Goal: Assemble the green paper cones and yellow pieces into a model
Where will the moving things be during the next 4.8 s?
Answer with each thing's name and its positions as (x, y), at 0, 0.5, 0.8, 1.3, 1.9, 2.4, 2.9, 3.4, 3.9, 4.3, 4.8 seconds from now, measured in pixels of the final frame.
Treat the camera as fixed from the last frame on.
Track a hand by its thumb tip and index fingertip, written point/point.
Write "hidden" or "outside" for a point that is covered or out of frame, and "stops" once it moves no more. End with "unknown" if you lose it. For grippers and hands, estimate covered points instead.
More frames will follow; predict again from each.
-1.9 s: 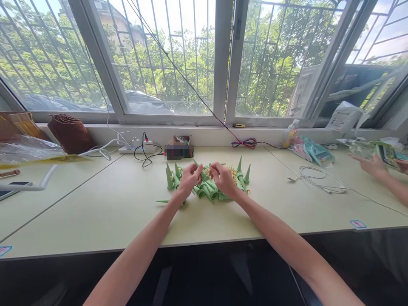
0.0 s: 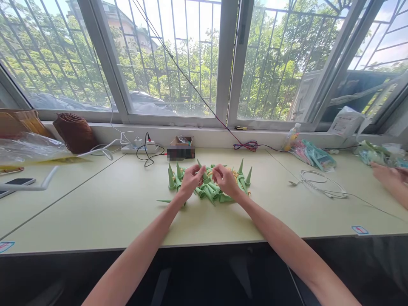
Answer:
green paper cone: (199, 164) (199, 164) (198, 165) (200, 165) (202, 165) (206, 165) (208, 165) (209, 166) (206, 164) (209, 166) (210, 168)
left hand: (207, 167)/(201, 175) (207, 166)/(199, 175) (207, 166)/(199, 175) (207, 168)/(198, 176) (208, 167)/(205, 173) (211, 172)/(212, 171) (212, 174)/(213, 171) (212, 175)/(214, 169) (210, 171)/(208, 167) (212, 174)/(211, 171) (213, 176)/(214, 172)

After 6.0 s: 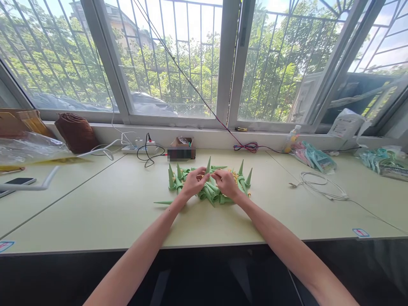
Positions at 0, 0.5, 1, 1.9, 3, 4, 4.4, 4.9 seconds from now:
right hand: (213, 174)/(214, 182) (212, 173)/(214, 183) (210, 177)/(209, 174) (213, 173)/(218, 182) (212, 176)/(211, 177) (215, 173)/(214, 180) (212, 173)/(212, 176) (211, 176)/(211, 175)

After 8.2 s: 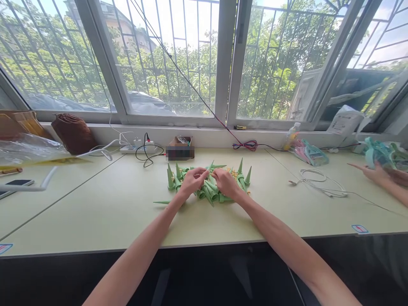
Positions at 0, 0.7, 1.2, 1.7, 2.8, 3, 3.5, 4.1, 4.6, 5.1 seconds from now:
left hand: (210, 172)/(210, 175) (210, 172)/(210, 167) (208, 168)/(209, 172) (208, 167)/(207, 174) (213, 176)/(210, 170) (214, 178)/(210, 171) (215, 180)/(211, 173) (212, 172)/(209, 169) (210, 167)/(211, 173) (213, 174)/(210, 172)
right hand: (214, 175)/(214, 180) (212, 174)/(215, 181) (208, 175)/(209, 175) (209, 174)/(210, 176) (213, 170)/(217, 178) stops

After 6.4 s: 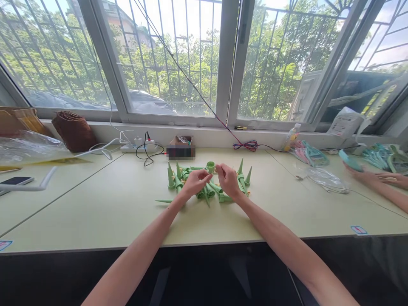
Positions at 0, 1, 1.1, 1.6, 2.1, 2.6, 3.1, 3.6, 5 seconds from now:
left hand: (215, 176)/(210, 180) (205, 164)/(211, 179) (206, 165)/(212, 179) (209, 168)/(214, 175) (213, 174)/(214, 175) (216, 177)/(217, 171) (211, 167)/(210, 181) (210, 170)/(211, 183) (207, 165)/(207, 172)

